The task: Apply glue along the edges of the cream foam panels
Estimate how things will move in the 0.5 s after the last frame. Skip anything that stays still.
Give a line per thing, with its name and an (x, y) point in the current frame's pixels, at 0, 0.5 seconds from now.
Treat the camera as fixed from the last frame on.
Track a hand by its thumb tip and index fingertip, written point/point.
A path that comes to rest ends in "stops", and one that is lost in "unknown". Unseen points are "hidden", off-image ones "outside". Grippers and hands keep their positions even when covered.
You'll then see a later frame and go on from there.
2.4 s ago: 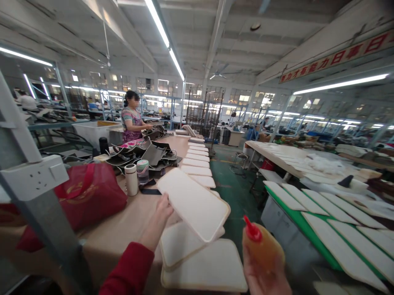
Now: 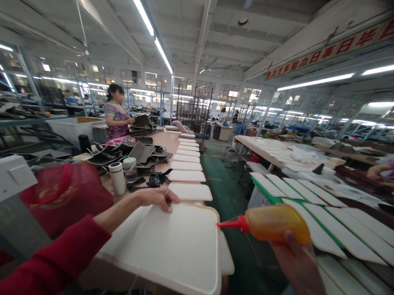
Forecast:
glue squeeze bottle with red nozzle: (274, 225) (274, 233)
right hand: (284, 224)/(285, 207) (286, 235)/(277, 212)

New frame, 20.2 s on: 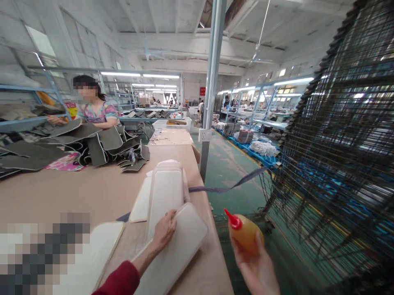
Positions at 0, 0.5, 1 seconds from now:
cream foam panel: (174, 252) (175, 229) (150, 217)
left hand: (175, 219)/(177, 214) (176, 208)/(177, 212) (177, 203)/(172, 203)

